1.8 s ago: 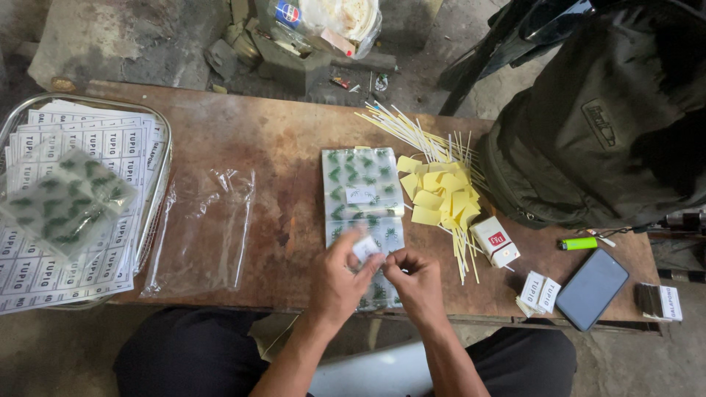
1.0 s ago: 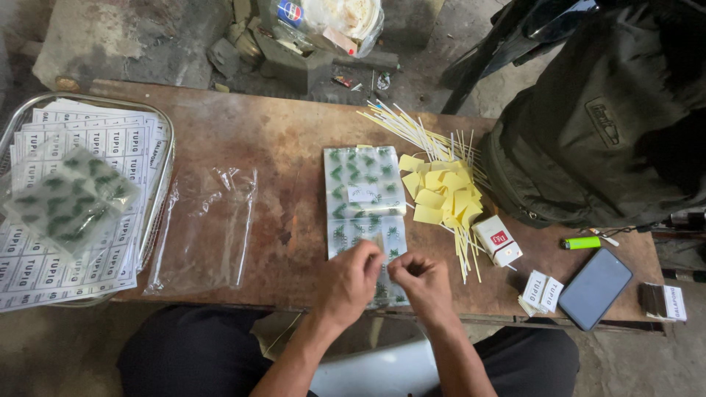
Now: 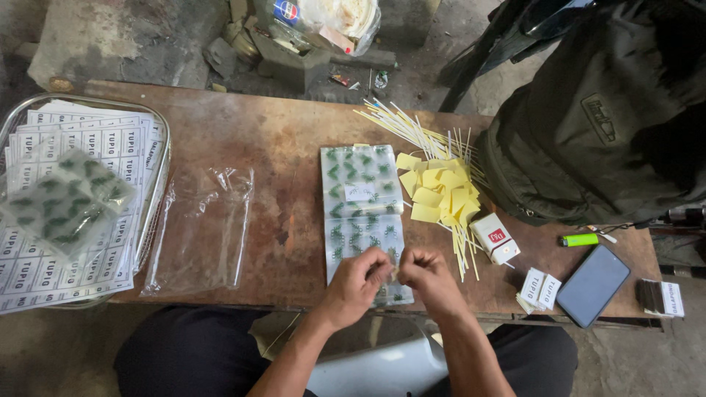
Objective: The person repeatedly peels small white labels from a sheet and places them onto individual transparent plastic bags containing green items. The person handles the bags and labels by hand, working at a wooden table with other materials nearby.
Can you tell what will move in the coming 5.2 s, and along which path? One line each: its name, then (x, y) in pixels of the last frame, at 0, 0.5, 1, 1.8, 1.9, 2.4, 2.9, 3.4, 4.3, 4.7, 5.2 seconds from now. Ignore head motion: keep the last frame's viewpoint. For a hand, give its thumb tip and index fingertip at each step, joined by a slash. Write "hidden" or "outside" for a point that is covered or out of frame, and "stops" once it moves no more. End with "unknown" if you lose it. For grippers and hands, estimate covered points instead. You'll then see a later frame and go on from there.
leaf-print plastic bag: (366, 257) (366, 257) (363, 264) (368, 262) (367, 260) (364, 181) (356, 181) stops
small stack of white labels: hidden hidden hidden hidden hidden (317, 258) (370, 276) (374, 292) (347, 265) (346, 262) (352, 265)
white TUPIG label: (392, 270) (391, 271) (368, 256) (365, 246) (366, 243) (358, 191) stops
left hand: (395, 267)/(387, 271) (386, 262)/(381, 265) (360, 252)/(345, 256) (344, 271)/(342, 247) (343, 262)/(337, 259) (317, 227)/(311, 203) (362, 269)/(384, 222) (371, 264)/(391, 234) (370, 251)/(378, 245) (368, 258)/(371, 256) (374, 260)/(375, 259)
right hand: (402, 272)/(412, 280) (395, 274)/(396, 269) (379, 260)/(381, 261) (378, 240)/(391, 234) (378, 242)/(391, 235) (361, 256)/(377, 212) (367, 309)/(375, 249) (373, 319)/(378, 266) (375, 269)/(377, 272) (381, 263)/(376, 262) (383, 267)/(379, 264)

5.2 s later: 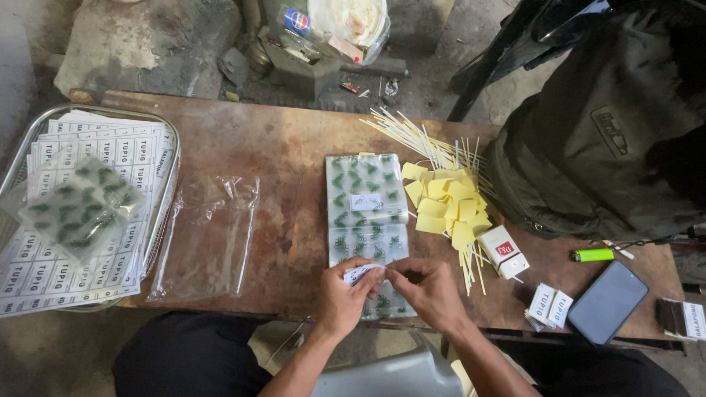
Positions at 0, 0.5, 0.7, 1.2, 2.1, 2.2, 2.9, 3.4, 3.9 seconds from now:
leaf-print plastic bag: (370, 269) (370, 269) (370, 269) (370, 269) (370, 269) (370, 269) (372, 271) (400, 205) (400, 205)
small stack of white labels: (359, 273) (363, 282) (357, 269) (372, 279) (344, 270) (346, 269) (327, 300) (313, 322) (322, 310)
white TUPIG label: (370, 269) (375, 277) (372, 264) (383, 262) (362, 264) (362, 262) (373, 255) (400, 215) (400, 215)
left hand: (381, 269)/(382, 268) (388, 279)/(387, 275) (382, 273)/(373, 254) (383, 275)/(383, 273) (360, 263)/(349, 268) (360, 261)/(350, 266) (347, 261)/(341, 257) (335, 311)/(323, 322) (344, 304)/(339, 320)
right hand: (390, 276)/(386, 273) (398, 276)/(395, 272) (398, 277)/(398, 280) (403, 273)/(403, 271) (379, 265)/(384, 265) (379, 261)/(386, 261) (393, 250)/(406, 238) (390, 256)/(401, 222) (403, 262)/(420, 233)

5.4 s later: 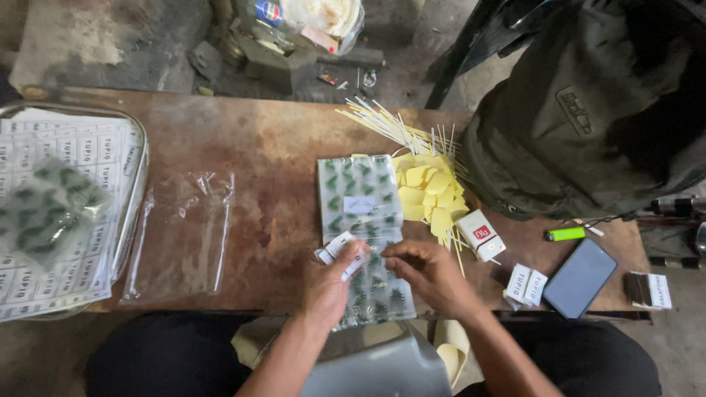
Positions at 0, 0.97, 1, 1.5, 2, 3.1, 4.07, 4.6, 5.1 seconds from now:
leaf-print plastic bag: (370, 279) (370, 279) (370, 279) (370, 279) (370, 279) (370, 279) (370, 279) (374, 270) (364, 192)
small stack of white labels: (339, 251) (348, 266) (348, 265) (358, 272) (362, 284) (349, 261) (342, 266) (310, 256) (280, 247)
white TUPIG label: hidden (357, 259) (358, 259) (368, 265) (375, 276) (378, 256) (365, 262) (368, 257) (364, 198)
left hand: (355, 249)/(358, 242) (368, 260)/(364, 254) (368, 260)/(364, 254) (380, 265)/(376, 259) (388, 271)/(386, 268) (367, 255)/(371, 260) (359, 260)/(348, 263) (342, 280)/(337, 272) (290, 238)/(284, 220)
right hand: (387, 268)/(383, 258) (376, 276)/(374, 270) (376, 276)/(374, 270) (386, 271)/(383, 269) (388, 271)/(384, 271) (411, 254)/(407, 253) (376, 260)/(382, 258) (381, 249)/(394, 246) (383, 248)/(392, 209)

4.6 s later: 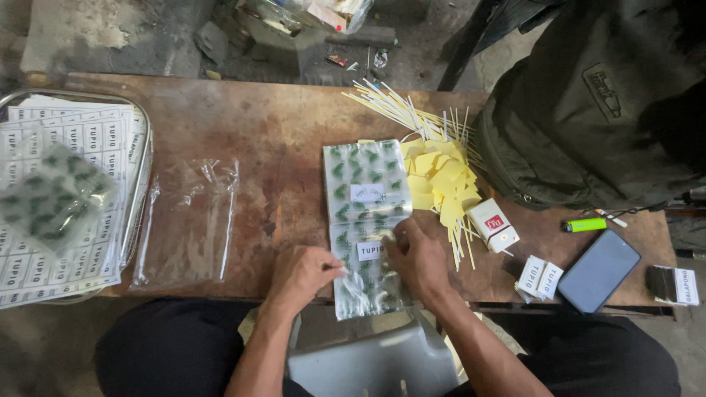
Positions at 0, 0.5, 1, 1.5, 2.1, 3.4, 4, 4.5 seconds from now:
leaf-print plastic bag: (373, 267) (364, 184) stops
small stack of white labels: (312, 249) (281, 239) (303, 241) (325, 244) (327, 248) (348, 256) (364, 266) (354, 256)
white TUPIG label: (371, 250) (366, 191) stops
white TUPIG label: hidden hidden hidden hidden hidden (361, 250) (377, 260) (371, 247)
left hand: (344, 273)/(340, 264) (291, 230)/(285, 211) (338, 227)/(325, 204) (337, 243)/(342, 239) (351, 242)/(352, 243) (373, 257)/(374, 259) (390, 262)/(388, 263) (381, 254)/(369, 244)
right hand: (385, 242)/(399, 238) (386, 241)/(396, 201) (385, 246)/(388, 225) (404, 228)/(421, 191) (447, 209)/(444, 205) (387, 266)/(382, 258) (392, 264)/(390, 259) (394, 263)/(397, 267)

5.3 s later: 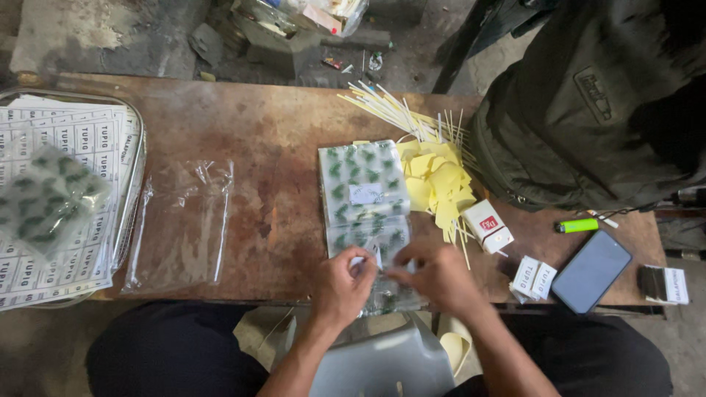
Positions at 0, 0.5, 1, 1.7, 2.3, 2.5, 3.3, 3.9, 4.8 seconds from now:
leaf-print plastic bag: (370, 269) (370, 269) (370, 269) (370, 268) (360, 183) stops
small stack of white labels: (355, 262) (326, 257) (332, 256) (306, 249) (283, 244) (322, 246) (366, 271) (356, 261) (348, 259)
white TUPIG label: (375, 255) (395, 232) (375, 250) (367, 250) (361, 195) stops
white TUPIG label: hidden hidden hidden hidden hidden hidden (377, 265) (370, 256) (365, 252)
left hand: (375, 258)/(373, 259) (348, 260)/(334, 252) (359, 253)/(346, 261) (354, 270)/(348, 255) (276, 228)/(292, 212) (320, 237)/(335, 220) (384, 265)/(385, 256) (377, 256)/(379, 261) (377, 254)/(365, 243)
right hand: (396, 274)/(401, 261) (413, 241)/(418, 240) (391, 254)/(395, 255) (381, 243)/(393, 240) (372, 258)/(379, 226) (364, 266)/(356, 258) (388, 264)/(385, 264) (387, 264)/(386, 264) (388, 269)/(391, 271)

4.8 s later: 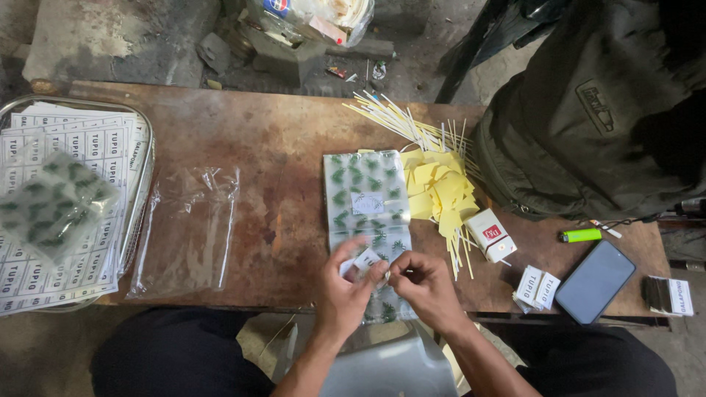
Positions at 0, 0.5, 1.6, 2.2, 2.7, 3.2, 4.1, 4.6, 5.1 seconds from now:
leaf-print plastic bag: (372, 273) (372, 273) (372, 273) (374, 272) (372, 274) (366, 190) stops
small stack of white labels: (353, 267) (341, 266) (346, 265) (330, 262) (331, 258) (333, 253) (360, 266) (369, 283) hidden
white TUPIG label: (368, 260) (377, 251) (371, 262) (373, 254) (367, 203) stops
white TUPIG label: hidden hidden hidden hidden hidden hidden (373, 258) (384, 274) (378, 256)
yellow label backing paper: (387, 275) (439, 224) hidden hidden hidden hidden hidden hidden hidden
left hand: (382, 263)/(369, 252) (366, 256)/(367, 261) (361, 264)/(354, 265) (347, 263)/(341, 261) (342, 261)/(337, 259) (321, 238)/(340, 222) (378, 262)/(381, 254) (389, 275)/(390, 267) (378, 265)/(365, 254)
right hand: (392, 277)/(395, 279) (452, 228)/(446, 228) (385, 260)/(392, 258) (378, 261)/(386, 261) (368, 306)/(386, 313) (375, 270)/(371, 256) (389, 266)/(387, 260) (394, 270)/(392, 268) (397, 268)/(399, 270)

